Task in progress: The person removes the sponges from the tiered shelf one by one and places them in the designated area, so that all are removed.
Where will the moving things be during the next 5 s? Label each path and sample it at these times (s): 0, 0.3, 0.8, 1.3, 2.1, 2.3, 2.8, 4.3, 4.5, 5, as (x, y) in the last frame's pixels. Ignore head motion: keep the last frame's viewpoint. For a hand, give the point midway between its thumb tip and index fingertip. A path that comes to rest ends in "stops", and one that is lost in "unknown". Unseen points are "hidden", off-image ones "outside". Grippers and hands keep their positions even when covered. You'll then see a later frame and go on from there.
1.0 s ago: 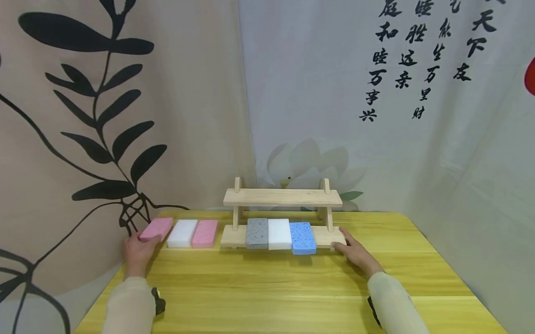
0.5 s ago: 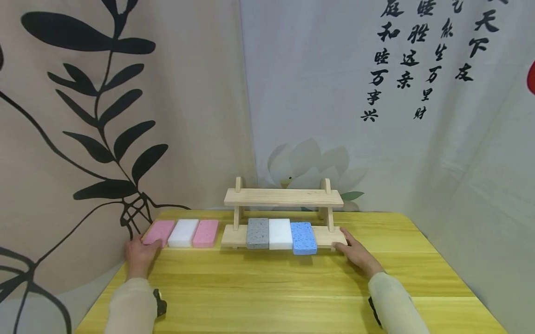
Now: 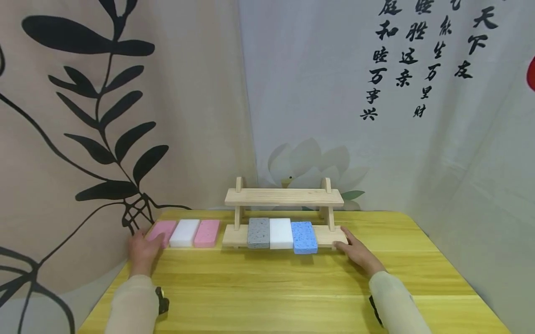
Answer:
left hand: (149, 231) (151, 226) (159, 221) (173, 214) (213, 217) (225, 222) (246, 235) (252, 237) stops

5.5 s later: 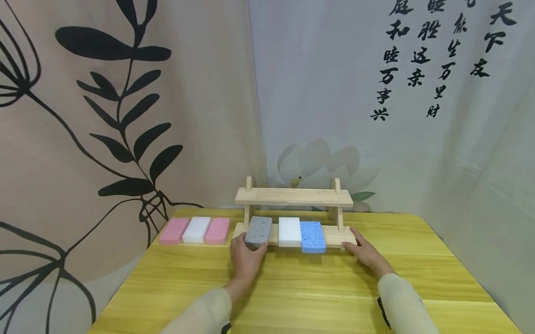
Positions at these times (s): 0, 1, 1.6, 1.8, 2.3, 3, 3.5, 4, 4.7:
gray speckled sponge: (258, 231) (238, 233) (225, 235) (221, 238) (211, 246) (209, 255) stops
left hand: (252, 239) (231, 242) (217, 244) (212, 246) (202, 254) (200, 263) (200, 264) (198, 261) (208, 247)

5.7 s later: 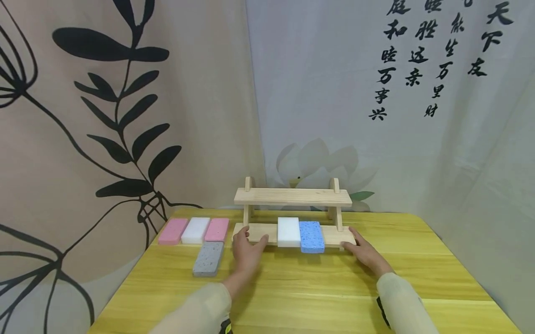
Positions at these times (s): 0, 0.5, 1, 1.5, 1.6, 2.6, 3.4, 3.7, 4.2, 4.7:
white sponge: (288, 232) (288, 232) (288, 232) (288, 230) (288, 230) (283, 228) (272, 230) (269, 233) (261, 232) (254, 231)
left hand: (253, 231) (273, 230) (281, 232) (286, 234) (286, 235) (280, 234) (268, 236) (264, 239) (255, 238) (247, 237)

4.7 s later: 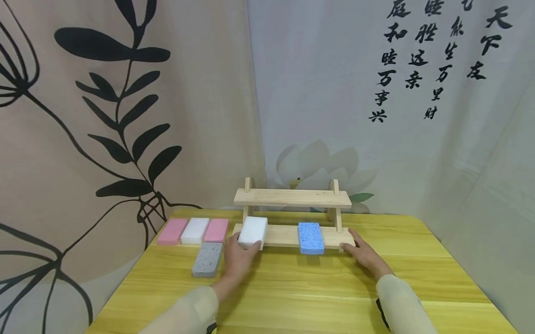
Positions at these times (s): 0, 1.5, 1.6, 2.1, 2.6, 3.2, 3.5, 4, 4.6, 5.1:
white sponge: (253, 232) (206, 226) (202, 227) (188, 233) (181, 245) (181, 254) (182, 256) stops
left hand: (246, 238) (196, 233) (191, 234) (177, 240) (171, 251) (170, 259) (171, 261) (170, 261) (173, 247) (194, 239)

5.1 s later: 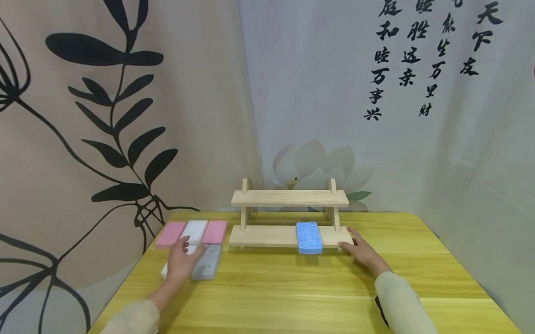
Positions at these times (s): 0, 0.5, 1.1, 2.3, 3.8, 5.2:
blue sponge: (308, 238) (308, 238) (308, 238) (308, 238) (308, 236) (295, 232)
left hand: (192, 242) (217, 235) (245, 231) (291, 233) (306, 241) (290, 238)

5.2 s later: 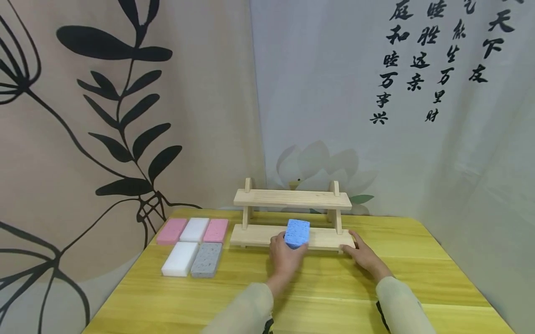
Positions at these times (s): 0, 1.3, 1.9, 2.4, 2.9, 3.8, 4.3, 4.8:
blue sponge: (297, 233) (259, 232) (241, 230) (223, 229) (201, 230) (168, 235) (155, 245) (150, 252)
left hand: (292, 239) (252, 237) (234, 235) (214, 233) (191, 235) (156, 240) (143, 248) (138, 255)

